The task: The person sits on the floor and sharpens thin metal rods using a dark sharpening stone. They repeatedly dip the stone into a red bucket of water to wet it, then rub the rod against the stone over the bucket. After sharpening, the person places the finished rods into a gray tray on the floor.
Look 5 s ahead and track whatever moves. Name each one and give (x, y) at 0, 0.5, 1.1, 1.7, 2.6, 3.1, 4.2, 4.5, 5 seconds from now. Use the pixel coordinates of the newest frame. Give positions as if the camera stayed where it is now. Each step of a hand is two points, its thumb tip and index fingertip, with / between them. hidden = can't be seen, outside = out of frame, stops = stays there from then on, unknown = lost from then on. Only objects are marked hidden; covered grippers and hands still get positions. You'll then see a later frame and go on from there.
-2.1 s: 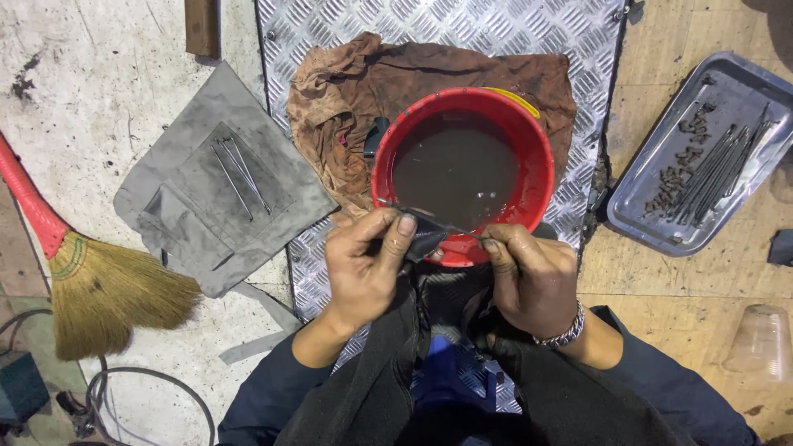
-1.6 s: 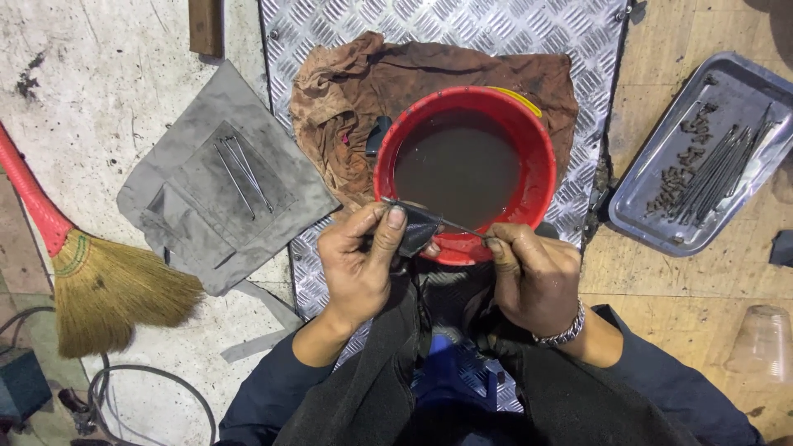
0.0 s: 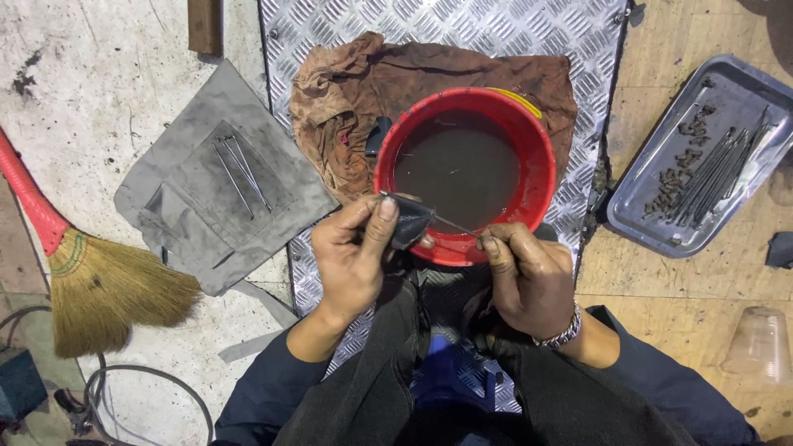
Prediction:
thin metal rod: (435, 217) (432, 219) (434, 214) (431, 215) (425, 218) (425, 219) (417, 207) stops
small dark folded abrasive piece: (410, 221) (429, 233) (408, 218) (433, 232) (436, 241) (419, 231) (384, 215) (442, 237) (407, 225)
left hand: (402, 196)/(417, 225) (431, 212)/(441, 233) (396, 197)/(411, 220) (423, 216)/(429, 233) (426, 227)/(428, 244) (416, 215)/(423, 239) (366, 195)/(378, 212) (431, 224)/(432, 241) (404, 207)/(411, 229)
right hand: (492, 237)/(480, 245) (487, 237)/(478, 245) (489, 237)/(478, 243) (491, 225)/(478, 251) (484, 242)/(469, 260) (484, 241)/(470, 257) (481, 227)/(481, 223) (477, 235)/(476, 236) (486, 235)/(477, 233)

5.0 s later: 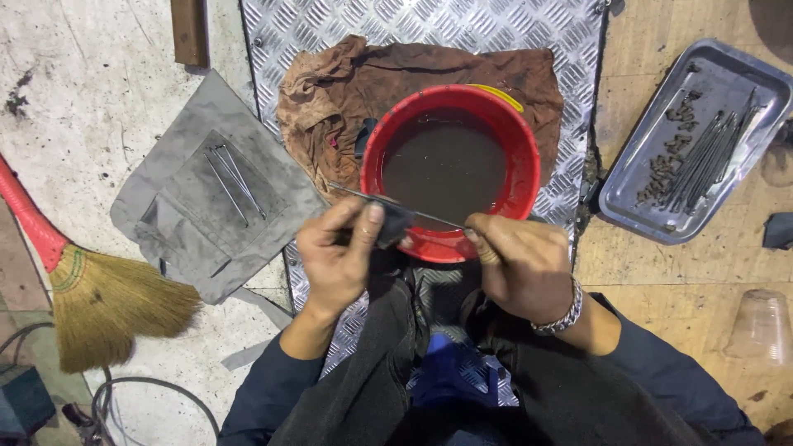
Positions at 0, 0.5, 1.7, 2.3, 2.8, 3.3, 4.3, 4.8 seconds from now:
thin metal rod: (404, 209) (398, 215) (401, 208) (410, 209) (406, 213) (421, 216) (432, 218) (470, 218)
small dark folded abrasive piece: (393, 223) (429, 241) (398, 225) (387, 220) (421, 234) (405, 228) (439, 232) (453, 240)
left hand: (388, 206)/(397, 227) (418, 233)/(423, 239) (386, 208)/(394, 225) (380, 204)/(389, 218) (409, 223)/(414, 231) (392, 220)/(395, 222) (420, 225)/(406, 216) (432, 242)/(437, 215)
right hand: (472, 230)/(464, 228) (472, 225)/(467, 254) (471, 235)/(467, 227) (482, 236)/(485, 226) (476, 231)/(472, 236) (502, 214)/(488, 229) (487, 209)/(474, 186) (451, 232)/(456, 233)

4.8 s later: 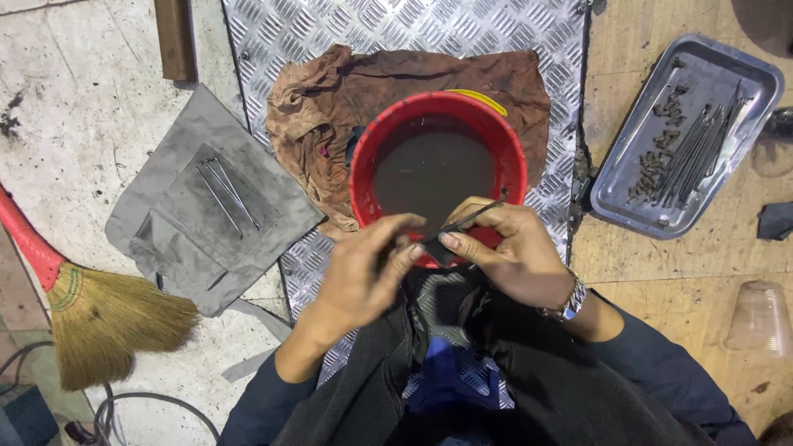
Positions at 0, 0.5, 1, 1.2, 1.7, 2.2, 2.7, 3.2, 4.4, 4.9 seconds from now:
small dark folded abrasive piece: (440, 247) (445, 246) (453, 236) (469, 221) (450, 239) (439, 248) (468, 222) (445, 247) stops
left hand: (419, 250)/(423, 222) (417, 242)/(422, 242) (409, 245)/(419, 253) (408, 246)/(417, 256) (409, 245)/(417, 258) (408, 245)/(416, 263) (407, 245)/(419, 263) (409, 248)/(420, 269) stops
right hand: (437, 239)/(443, 239) (440, 235)/(451, 239) (452, 229)/(463, 233) (467, 211)/(482, 215) (454, 227)/(465, 229) (440, 240)/(455, 243) (470, 215)/(484, 219) (446, 238)/(461, 240) stops

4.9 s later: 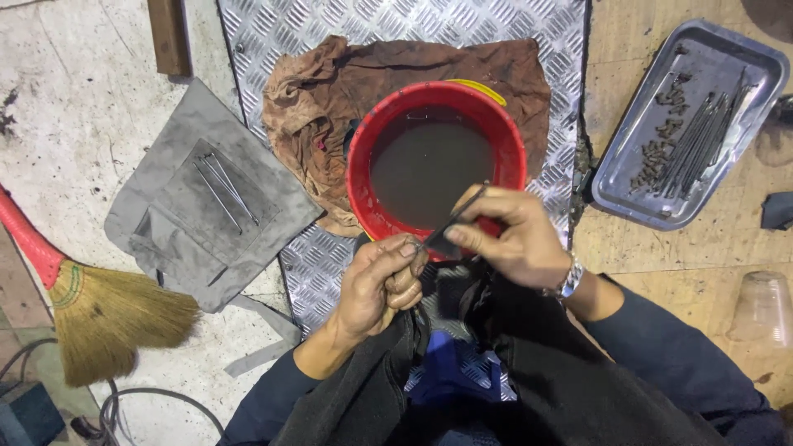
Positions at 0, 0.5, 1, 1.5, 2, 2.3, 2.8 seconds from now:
small dark folded abrasive piece: (445, 242) (467, 217) (461, 227) (468, 218) (469, 218) (453, 240) (442, 251)
left hand: (411, 245)/(419, 268) (410, 247)/(422, 263) (411, 247)/(425, 258) (412, 249)/(421, 251) (419, 244)/(430, 255) (420, 253)/(430, 267) (419, 254)/(424, 267)
right hand: (445, 232)/(461, 232) (474, 201)/(488, 208) (463, 217)/(479, 227) (467, 204)/(481, 219) (470, 202)/(480, 215) (456, 226)/(468, 234) (444, 236)/(459, 244)

